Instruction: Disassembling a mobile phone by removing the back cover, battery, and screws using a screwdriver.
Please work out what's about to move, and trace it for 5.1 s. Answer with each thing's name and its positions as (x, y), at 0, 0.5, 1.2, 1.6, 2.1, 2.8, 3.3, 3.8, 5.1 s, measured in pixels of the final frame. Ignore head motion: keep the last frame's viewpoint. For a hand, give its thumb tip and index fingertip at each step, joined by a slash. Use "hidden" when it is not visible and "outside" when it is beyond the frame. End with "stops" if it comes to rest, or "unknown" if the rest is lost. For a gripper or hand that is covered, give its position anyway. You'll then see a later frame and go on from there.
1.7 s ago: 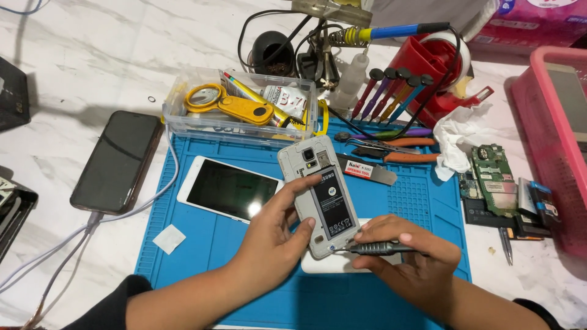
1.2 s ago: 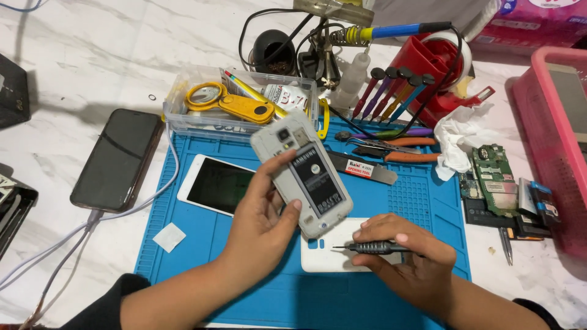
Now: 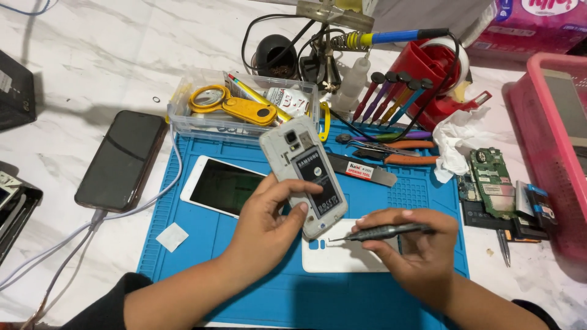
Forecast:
white Samsung phone with black battery: (304, 177) (333, 213) (332, 214) stops
dark gray precision screwdriver: (382, 233) (394, 213) (395, 218) (397, 221) (397, 222) (394, 225) (395, 232) (398, 234) (401, 236)
left hand: (305, 205)/(320, 192) (332, 236)/(339, 232) (335, 234)/(336, 233) (332, 232)/(335, 232) (334, 235)/(335, 234) (335, 239)/(338, 241) (333, 236)/(336, 239) (333, 234)/(336, 234) (333, 236)/(342, 223)
right hand: (366, 249)/(405, 217) (384, 224)/(419, 191) (379, 232)/(418, 196) (379, 236)/(422, 202) (378, 235)/(422, 203) (374, 241)/(414, 205) (374, 245)/(416, 214) (377, 246)/(429, 221) (380, 246)/(434, 223)

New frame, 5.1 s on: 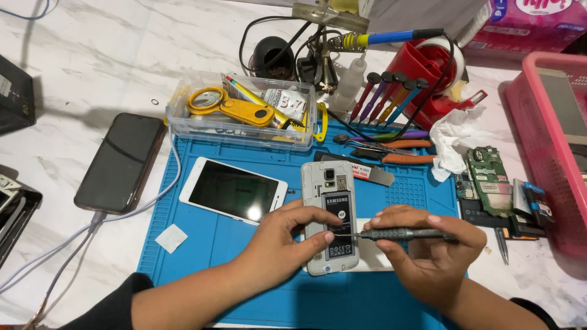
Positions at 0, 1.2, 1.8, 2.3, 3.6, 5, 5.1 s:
white Samsung phone with black battery: (329, 217) (314, 197) (312, 193) (311, 192) (310, 191) stops
dark gray precision screwdriver: (397, 234) (385, 257) (400, 206) (392, 200) (396, 205) (397, 233) (390, 243)
left hand: (331, 235)/(340, 222) (314, 214)/(318, 181) (313, 212)/(314, 179) (310, 208)/(310, 175) stops
right hand: (378, 245)/(430, 221) (367, 263)/(399, 250) (390, 215)/(417, 178) (380, 206)/(402, 176) (383, 214)/(410, 180) (380, 243)/(427, 222) (375, 246)/(413, 238)

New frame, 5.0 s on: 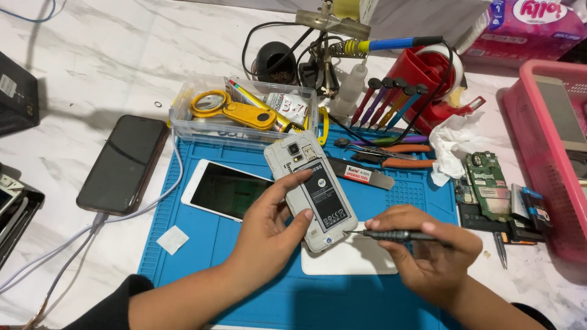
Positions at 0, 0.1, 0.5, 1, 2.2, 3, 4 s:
dark gray precision screwdriver: (398, 236) (391, 245) (390, 249) (403, 278) (401, 265) (390, 252) (388, 252)
left hand: (310, 212)/(311, 176) (311, 211)/(312, 176) (324, 225)/(311, 172) (316, 219)/(307, 170) (317, 219)/(307, 169) stops
right hand: (381, 245)/(428, 225) (377, 248)/(415, 240) (374, 253)/(411, 242) (416, 288)/(366, 261) (378, 261)/(419, 261) (378, 260)/(401, 247) (374, 262)/(404, 249)

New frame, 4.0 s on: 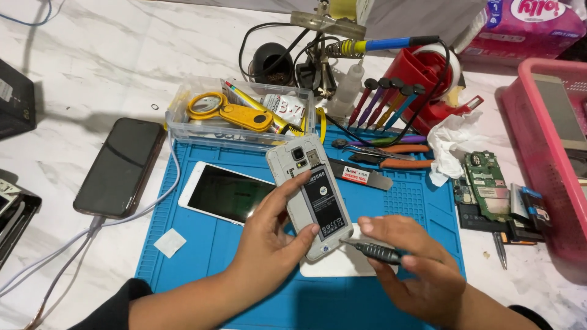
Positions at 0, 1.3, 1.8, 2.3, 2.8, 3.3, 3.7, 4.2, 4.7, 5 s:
white Samsung phone with black battery: (309, 197) (314, 201) (317, 206) (319, 205) (319, 207) (316, 205) (314, 203) (308, 197) (295, 181) (294, 177)
dark gray precision screwdriver: (385, 255) (384, 268) (385, 262) (391, 266) (391, 267) (389, 264) (388, 252) (396, 239) (404, 228) (404, 228)
left hand: (317, 226)/(308, 175) (319, 232)/(316, 183) (321, 236)/(321, 186) (323, 234)/(321, 186) (322, 237)/(321, 186) (321, 235)/(318, 183) (318, 236)/(316, 184) (302, 215)/(268, 155) (289, 199)/(263, 148) (289, 197)/(263, 148)
right hand: (372, 264)/(401, 252) (383, 271)/(356, 250) (351, 270)/(366, 254) (357, 274)/(366, 253) (356, 273)/(361, 255) (360, 267)/(382, 254) (371, 262)/(408, 241) (398, 207)/(386, 190) (350, 301)/(333, 249) (354, 273)/(349, 264)

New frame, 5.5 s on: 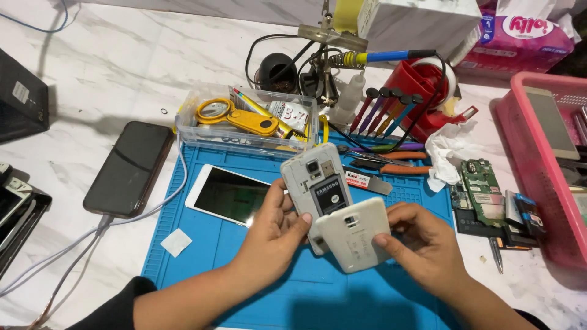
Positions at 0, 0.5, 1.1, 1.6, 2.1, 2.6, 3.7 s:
white Samsung phone with black battery: (318, 196) (340, 226) (338, 224) (335, 232) (351, 275) (351, 289) (386, 260)
white phone back cover: (356, 235) (346, 234) (339, 227) (335, 234) (350, 277) (349, 291) (386, 261)
left hand: (311, 216)/(305, 179) (335, 243)/(332, 201) (326, 232)/(326, 197) (313, 217)/(322, 197) (342, 258)/(332, 258) (343, 259)/(343, 272) (348, 286)/(345, 297)
right hand: (380, 240)/(384, 229) (363, 232)/(375, 218) (359, 240)/(363, 231) (349, 274)/(355, 281) (361, 274)/(359, 286) (371, 264)/(369, 281) (421, 232)/(399, 232)

